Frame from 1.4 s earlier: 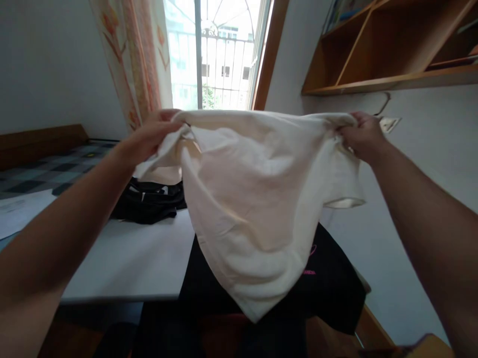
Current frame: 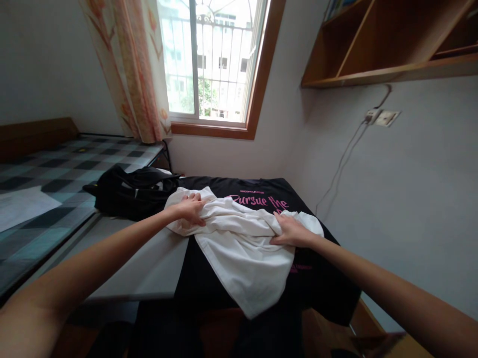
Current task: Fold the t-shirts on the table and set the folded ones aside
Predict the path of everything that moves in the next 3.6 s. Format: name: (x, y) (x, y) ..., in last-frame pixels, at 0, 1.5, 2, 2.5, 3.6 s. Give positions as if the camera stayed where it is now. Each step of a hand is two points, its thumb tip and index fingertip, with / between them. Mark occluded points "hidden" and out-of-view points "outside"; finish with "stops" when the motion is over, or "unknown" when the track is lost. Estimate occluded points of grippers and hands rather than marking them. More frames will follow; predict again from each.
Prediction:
white t-shirt: (243, 242) (252, 149) (248, 231) (253, 252) (251, 234)
left hand: (204, 226)/(205, 206) (200, 129)/(199, 121) (192, 147)/(193, 146) (212, 205)/(206, 204) (205, 177)/(203, 166)
right hand: (271, 242)/(269, 215) (294, 148)/(300, 142) (337, 138)/(327, 138) unknown

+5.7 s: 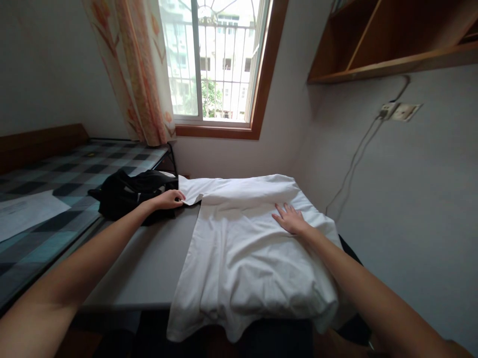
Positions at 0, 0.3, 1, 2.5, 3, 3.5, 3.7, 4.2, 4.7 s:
white t-shirt: (255, 247) (256, 247) (261, 247) (262, 255) (265, 249) (260, 246) stops
left hand: (187, 200)/(183, 203) (188, 193)/(186, 194) (205, 226)/(197, 224) (178, 331)/(167, 328) (190, 208)/(194, 198) unknown
right hand: (273, 214)/(276, 205) (273, 220)/(273, 216) (326, 244)/(340, 251) unknown

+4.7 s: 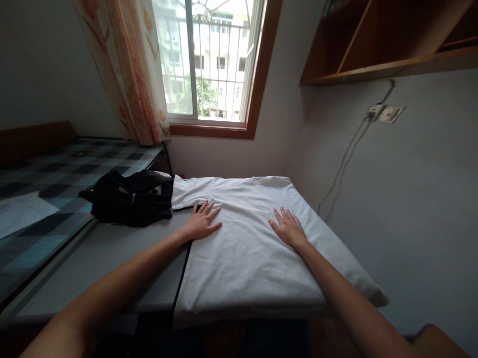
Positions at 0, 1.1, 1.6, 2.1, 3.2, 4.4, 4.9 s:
white t-shirt: (258, 245) (259, 249) (259, 249) (259, 250) (253, 246) (250, 240) (249, 239)
left hand: (221, 224)/(221, 210) (189, 192)/(182, 184) (187, 195)/(184, 187) (194, 194)/(192, 188) (204, 183)/(205, 181) (236, 177)/(233, 179) (227, 179)/(220, 184)
right hand: (270, 219)/(274, 209) (278, 242)/(280, 227) unknown

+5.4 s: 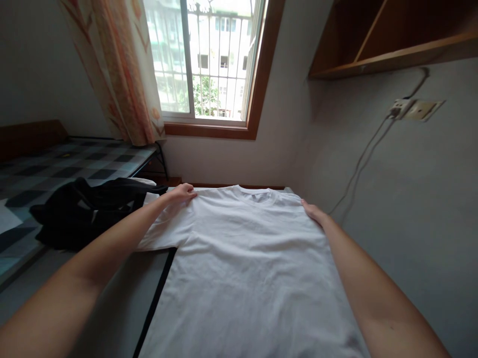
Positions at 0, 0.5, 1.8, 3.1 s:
white t-shirt: (246, 265) (244, 266) (247, 273) (258, 282)
left hand: (198, 196)/(191, 197) (195, 196)/(191, 197) (201, 226)/(203, 213) (192, 226)/(196, 216)
right hand: (299, 196)/(300, 200) (266, 217)/(274, 208) (268, 209)/(273, 204) outside

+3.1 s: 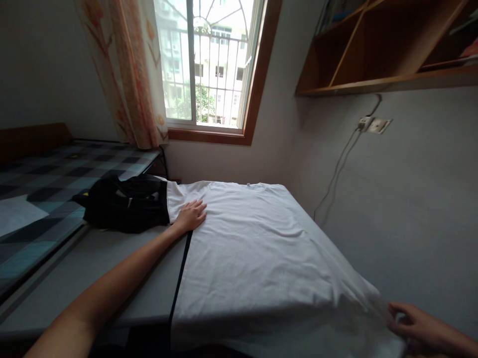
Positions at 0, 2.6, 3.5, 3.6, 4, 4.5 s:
white t-shirt: (258, 259) (268, 263) stops
black t-shirt: (127, 203) (218, 224) (221, 220) stops
left hand: (205, 213)/(207, 206) (225, 201)/(226, 191) (161, 188)/(163, 197) (155, 187)/(161, 192) (191, 209)/(193, 205) (194, 215)/(194, 207)
right hand: (384, 319)/(392, 315) (244, 198)/(241, 200) (281, 194)/(274, 195) (282, 195)/(278, 192) (254, 200)/(250, 196) (240, 213)/(240, 210)

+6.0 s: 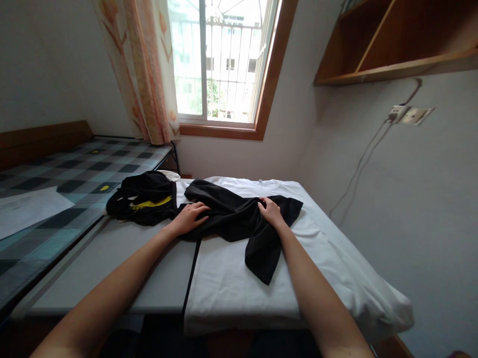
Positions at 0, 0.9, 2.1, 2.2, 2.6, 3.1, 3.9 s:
black t-shirt: (235, 216) (235, 216) (233, 218) (233, 217) (216, 211) (223, 207) (188, 200)
left hand: (209, 217)/(212, 212) (210, 214)/(214, 211) (220, 231)/(226, 226) (219, 225)/(223, 225) (192, 198)/(194, 191) (215, 227)/(221, 207) (158, 183)/(144, 177)
right hand: (259, 203)/(257, 200) (261, 201)/(261, 200) (264, 202)/(269, 195) (266, 201)/(271, 194) (256, 204)/(257, 200) (266, 194)/(265, 193) (256, 198)/(251, 192)

